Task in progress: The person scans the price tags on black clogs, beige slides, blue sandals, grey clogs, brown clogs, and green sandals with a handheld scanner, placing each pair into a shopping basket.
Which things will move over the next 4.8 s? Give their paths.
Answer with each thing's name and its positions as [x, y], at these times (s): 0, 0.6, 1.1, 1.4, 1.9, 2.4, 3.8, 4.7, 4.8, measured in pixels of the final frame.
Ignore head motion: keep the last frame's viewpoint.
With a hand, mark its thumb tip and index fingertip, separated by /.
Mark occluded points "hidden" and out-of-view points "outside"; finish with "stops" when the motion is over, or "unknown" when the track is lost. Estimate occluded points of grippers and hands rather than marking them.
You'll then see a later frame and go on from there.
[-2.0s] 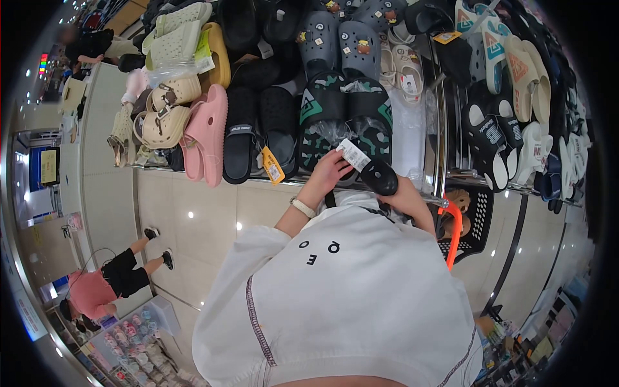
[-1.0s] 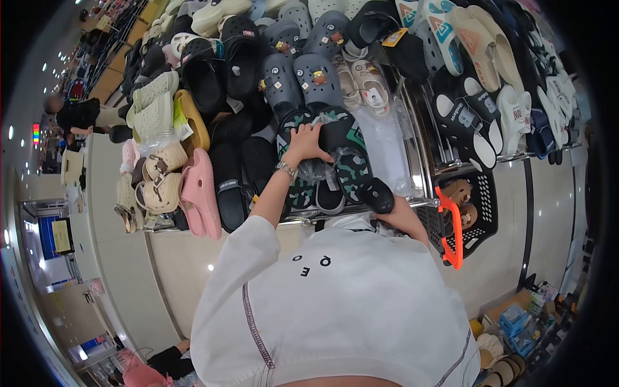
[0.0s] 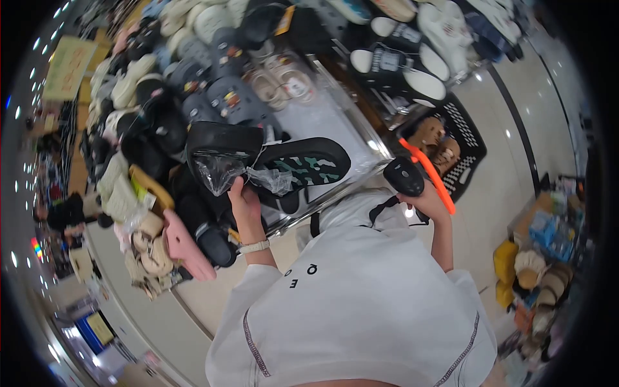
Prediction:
black handheld barcode scanner: [404, 178] [532, 231] [515, 242] [501, 250] [496, 248] [480, 200] [358, 166] [370, 171] [372, 169]
pair of green camouflage sandals: [263, 163] [491, 145] [476, 146] [460, 145] [445, 140] [437, 143] stops
pair of grey clogs with cartoon charms: [224, 104] [224, 104] [224, 104] [224, 104] [224, 104] [224, 104] [224, 104] [225, 115] [226, 120]
left hand: [236, 178]/[234, 167] [484, 162]/[463, 117] [477, 145]/[460, 138] [462, 141]/[453, 147] [437, 143]/[424, 150] [493, 147]/[495, 144] [185, 153]/[185, 156] [238, 134]/[228, 138] [241, 148]/[229, 151]
right hand: [399, 200]/[402, 189] [522, 233]/[521, 234] [507, 246]/[506, 246] [494, 256]/[493, 256] [488, 254]/[487, 253] [468, 212]/[470, 211] [352, 188]/[357, 181] [362, 192]/[367, 186] [362, 191]/[367, 184]

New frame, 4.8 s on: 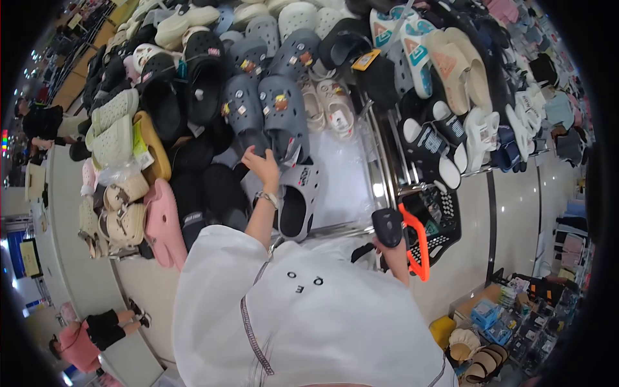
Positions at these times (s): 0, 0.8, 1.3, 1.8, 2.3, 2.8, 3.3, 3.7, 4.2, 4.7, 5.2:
black handheld barcode scanner: [388, 227] [393, 242] [397, 237] [392, 237] [383, 233] [385, 232] [386, 235] [385, 225] [322, 141] [309, 135] [350, 154]
pair of grey clogs with cartoon charms: [266, 116] [266, 116] [266, 116] [266, 116] [266, 116] [266, 116] [266, 116] [265, 117] [261, 121] [260, 124] [295, 149]
pair of light grey slides with black insoles: [287, 196] [282, 196] [279, 197] [270, 193] [276, 195] [274, 198] [284, 197] stops
left hand: [268, 153]/[253, 150] [281, 182]/[268, 188] [273, 187]/[266, 195] [265, 182]/[259, 186] [273, 190]/[268, 191] [270, 189]/[264, 190] [267, 172]/[258, 170] [248, 134]/[248, 136] [244, 144]/[249, 143] [245, 150]/[251, 149] [271, 168]/[278, 170]
right hand: [373, 242]/[378, 238] [381, 256]/[387, 250] [384, 251]/[390, 244] [381, 252]/[386, 245] [373, 248]/[378, 238] [374, 244]/[381, 241] [374, 248]/[379, 245] [374, 239]/[377, 234] [312, 151]/[312, 152] [297, 148]/[306, 139] [338, 172]/[341, 164]

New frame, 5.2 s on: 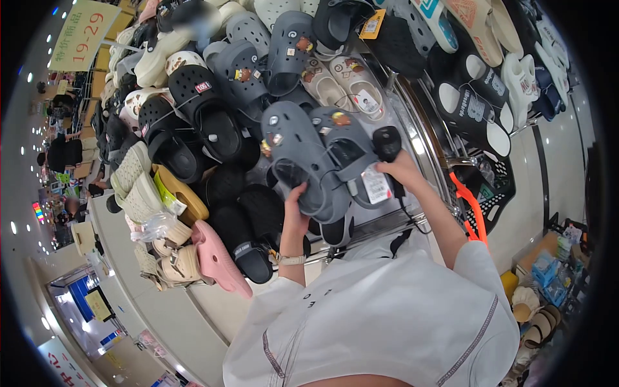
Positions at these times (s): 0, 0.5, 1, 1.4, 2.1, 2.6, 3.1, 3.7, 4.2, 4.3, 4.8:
black handheld barcode scanner: [387, 144] [443, 186] [427, 180] [426, 165] [419, 170] [409, 199] [402, 205] [399, 207] [399, 204] [399, 204] [405, 204]
pair of grey clogs with cartoon charms: [324, 158] [391, 186] [385, 174] [379, 162] [386, 168] stops
pair of light grey slides with black insoles: [334, 227] [334, 227] [334, 227] [334, 227] [334, 227] [313, 202] [315, 200] [318, 201] [319, 200] [318, 200] [311, 194]
left hand: [304, 185]/[313, 182] [366, 208]/[370, 208] [363, 195]/[368, 195] [364, 194]/[352, 194] [376, 201]/[367, 209] [324, 211]/[308, 213] [321, 203]/[315, 209] [326, 206]/[323, 211] [324, 200]/[305, 206] [324, 196]/[305, 204] [310, 193]/[299, 192]
right hand: [377, 170]/[379, 156] [432, 207]/[443, 188] [418, 203]/[434, 182] [419, 188]/[432, 167] [414, 190]/[423, 174] [404, 220]/[408, 202] [400, 222]/[402, 200] [398, 223]/[400, 199] [398, 221]/[400, 199] [398, 221]/[401, 199] [404, 221]/[406, 197]

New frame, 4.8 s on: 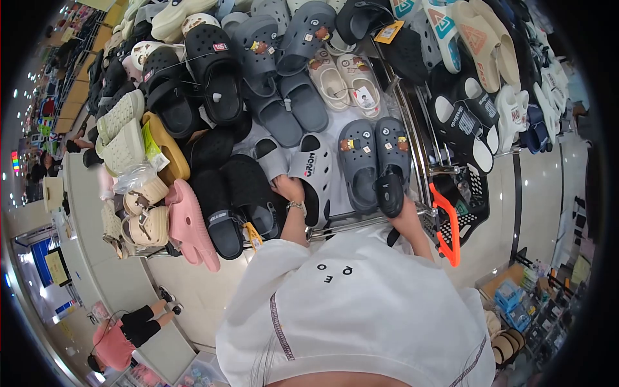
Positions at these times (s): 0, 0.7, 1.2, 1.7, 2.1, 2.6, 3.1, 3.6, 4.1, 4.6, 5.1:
black handheld barcode scanner: [390, 195] [388, 207] [393, 212] [390, 206] [398, 208] [430, 235] [456, 274] [468, 295] [431, 309] [445, 304] [462, 293]
pair of green camouflage sandals: [459, 198] [459, 198] [459, 198] [459, 198] [459, 198] [459, 198] [459, 198] [459, 198] [461, 194] [461, 199] [492, 204]
pair of light grey slides with black insoles: [295, 176] [294, 164] [299, 166] [306, 177] [308, 178] [303, 178] [284, 171] stops
left hand: [293, 176]/[283, 173] [294, 169]/[280, 164] [307, 165]/[319, 142] [318, 165]/[316, 149] [316, 163]/[311, 150] [322, 184]/[314, 159] [441, 220]/[450, 208] [452, 208]/[451, 194] [446, 205]/[455, 189] [451, 210]/[451, 199] [502, 189]/[498, 195]
right hand: [386, 211]/[391, 189] [385, 223]/[390, 200] [389, 228]/[396, 205] [386, 225]/[392, 205] [392, 226]/[400, 205] [417, 248]/[426, 235] [447, 280]/[454, 274] [460, 297]/[463, 296] [426, 310]/[426, 310] [440, 303]/[439, 305] [454, 297]/[456, 298]

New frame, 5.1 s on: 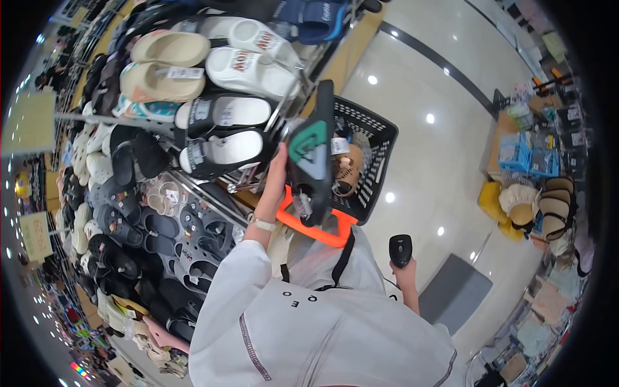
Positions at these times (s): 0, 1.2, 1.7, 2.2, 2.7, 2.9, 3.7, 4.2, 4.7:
black handheld barcode scanner: [400, 251] [222, 272] [222, 257] [225, 257] [196, 277] [198, 283] [203, 291] [217, 269] [226, 267]
pair of green camouflage sandals: [309, 160] [188, 267] [196, 260] stops
left hand: [282, 146]/[301, 148] [189, 274]/[186, 276] [175, 247]/[170, 250] [173, 231]/[169, 232] [185, 266]/[194, 266] [194, 268]/[203, 269] [198, 267]/[204, 267] [199, 266]/[190, 260] [204, 270]/[191, 265]
right hand: [391, 263]/[396, 260] [228, 290]/[223, 279] [231, 277]/[226, 269] [234, 278]/[230, 263] [211, 290]/[207, 278] [212, 294]/[209, 283] [215, 303]/[210, 288] [230, 287]/[224, 273] [236, 286]/[229, 266]

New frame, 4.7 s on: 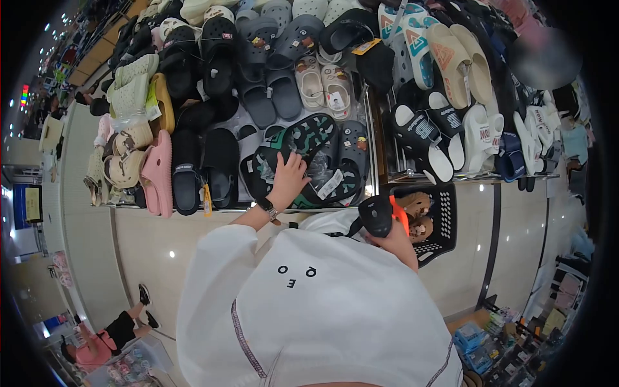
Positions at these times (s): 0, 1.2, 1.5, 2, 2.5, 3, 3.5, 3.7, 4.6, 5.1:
black handheld barcode scanner: [375, 216] [375, 207] [385, 215] [385, 240] [394, 285] [428, 291] [399, 316] [393, 311] [409, 308] [437, 313]
pair of green camouflage sandals: [305, 164] [261, 145] [272, 155] [284, 153] [282, 157] [281, 141] stops
pair of brown clogs: [416, 217] [416, 217] [416, 217] [416, 217] [416, 217] [416, 217] [413, 219] [408, 218] [430, 223] [478, 227]
left hand: [307, 180]/[302, 163] [258, 137]/[251, 144] [285, 154]/[272, 155] [282, 159]/[272, 159] [281, 147]/[270, 137] [431, 227]/[424, 225] [412, 214]/[400, 220] [405, 210]/[393, 218] [413, 214]/[415, 217] [465, 222]/[468, 226]
right hand: [367, 237]/[373, 216] [368, 230]/[373, 213] [375, 234]/[382, 219] [372, 256]/[381, 247] [380, 291]/[383, 289] [420, 295]/[419, 295] [394, 314]/[393, 314] [389, 309]/[387, 311] [403, 306]/[400, 307] [428, 309]/[427, 308]

